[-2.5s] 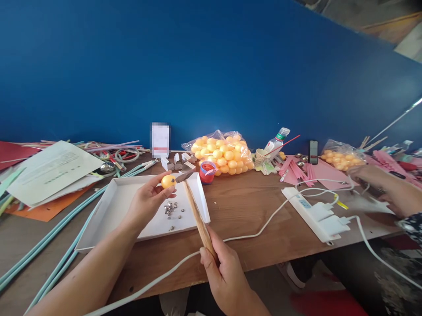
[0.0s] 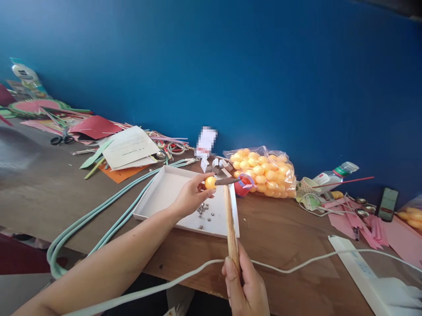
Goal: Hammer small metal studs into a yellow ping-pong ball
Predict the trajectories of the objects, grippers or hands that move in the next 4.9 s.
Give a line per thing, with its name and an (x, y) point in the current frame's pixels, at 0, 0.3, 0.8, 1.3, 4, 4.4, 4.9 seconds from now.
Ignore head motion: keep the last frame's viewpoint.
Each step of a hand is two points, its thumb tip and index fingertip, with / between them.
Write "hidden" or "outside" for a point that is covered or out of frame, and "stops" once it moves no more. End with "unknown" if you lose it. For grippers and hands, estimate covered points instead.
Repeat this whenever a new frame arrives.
wooden-handled hammer: (232, 237) (233, 237) (231, 237) (233, 240) hidden (300, 285) (254, 250)

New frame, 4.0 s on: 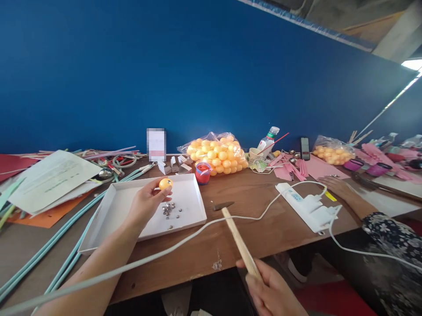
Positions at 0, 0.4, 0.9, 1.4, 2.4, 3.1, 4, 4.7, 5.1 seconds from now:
wooden-handled hammer: hidden (238, 232) (200, 228) stops
left hand: (172, 186)/(168, 178) (170, 186)/(167, 178) (169, 186)/(166, 177) (170, 187)/(167, 177) (171, 185)/(169, 176) (171, 185)/(171, 177) (172, 186)/(171, 178) (175, 191)/(174, 180) (177, 193)/(176, 181)

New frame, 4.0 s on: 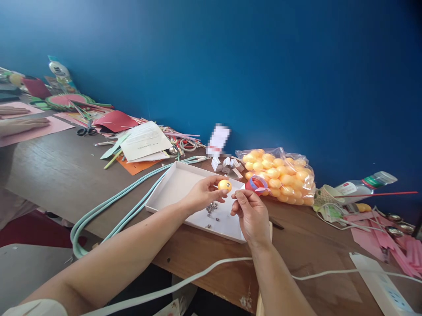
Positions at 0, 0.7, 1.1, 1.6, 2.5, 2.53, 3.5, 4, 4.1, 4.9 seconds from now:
yellow ping-pong ball: (224, 186) (226, 190) (226, 192) (226, 192) (226, 192) (226, 192) (226, 192) (226, 194) stops
left hand: (232, 190)/(229, 180) (232, 197)/(230, 184) (232, 199)/(232, 185) (231, 200)/(232, 183) (231, 199)/(232, 184) (231, 199)/(232, 184) (231, 200)/(232, 185) (230, 201)/(231, 187) (230, 201)/(231, 187) (229, 203)/(232, 191)
right hand: (239, 193)/(237, 193) (237, 194)/(237, 192) (236, 194)/(235, 193) (235, 194)/(235, 194) (235, 194)/(235, 195) (235, 194)/(235, 195) (235, 194)/(235, 196) (234, 195)/(234, 196) (234, 195)/(234, 196) (231, 197)/(235, 200)

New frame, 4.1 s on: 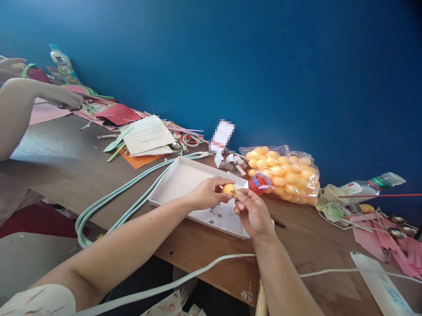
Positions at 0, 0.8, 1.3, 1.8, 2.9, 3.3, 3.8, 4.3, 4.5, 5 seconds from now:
yellow ping-pong ball: (229, 190) (229, 193) (230, 187) (230, 189) (230, 190) (231, 189) (230, 190) (225, 183) stops
small metal stud: (235, 193) (234, 195) (236, 190) (235, 191) (235, 190) (236, 190) (235, 191) (230, 185) stops
left hand: (234, 197)/(235, 184) (233, 199)/(236, 187) (236, 193)/(236, 180) (234, 197)/(236, 183) (236, 196)/(236, 184) (236, 195)/(236, 183) (235, 197)/(236, 184) (230, 187)/(229, 177) stops
right hand: (238, 192)/(238, 193) (236, 194)/(239, 197) (245, 188)/(239, 193) (237, 190)/(238, 194) (238, 190)/(235, 191) (241, 188)/(236, 192) (236, 190)/(234, 191) (272, 195)/(270, 191) (294, 239)/(293, 233) (285, 269)/(288, 273)

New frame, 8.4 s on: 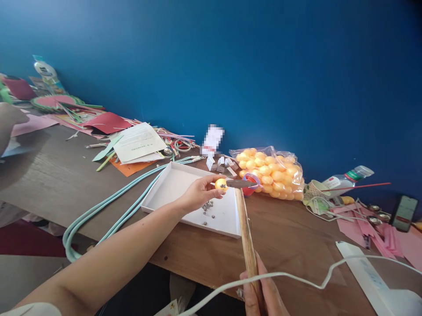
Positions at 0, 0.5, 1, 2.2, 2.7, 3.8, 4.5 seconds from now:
wooden-handled hammer: (248, 248) (241, 246) (242, 245) (270, 238) stops
small metal stud: hidden hidden hidden hidden (214, 215) (226, 185) (226, 187)
left hand: (226, 191)/(227, 178) (222, 190)/(222, 177) (222, 190)/(222, 178) (222, 188)/(220, 177) (220, 187)/(219, 175) (223, 184)/(221, 171) (225, 192)/(223, 178)
right hand: (247, 279)/(254, 256) (245, 278)/(250, 256) (247, 277)/(252, 255) (296, 272)/(293, 266) (220, 215)/(216, 215) (229, 186)/(228, 187) (229, 188)/(228, 187)

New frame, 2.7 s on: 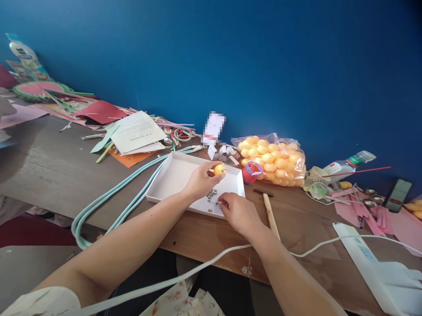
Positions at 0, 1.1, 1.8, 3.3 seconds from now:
small metal stud: (218, 203) (231, 173) stops
right hand: (224, 203)/(220, 202) (234, 174)/(233, 175) stops

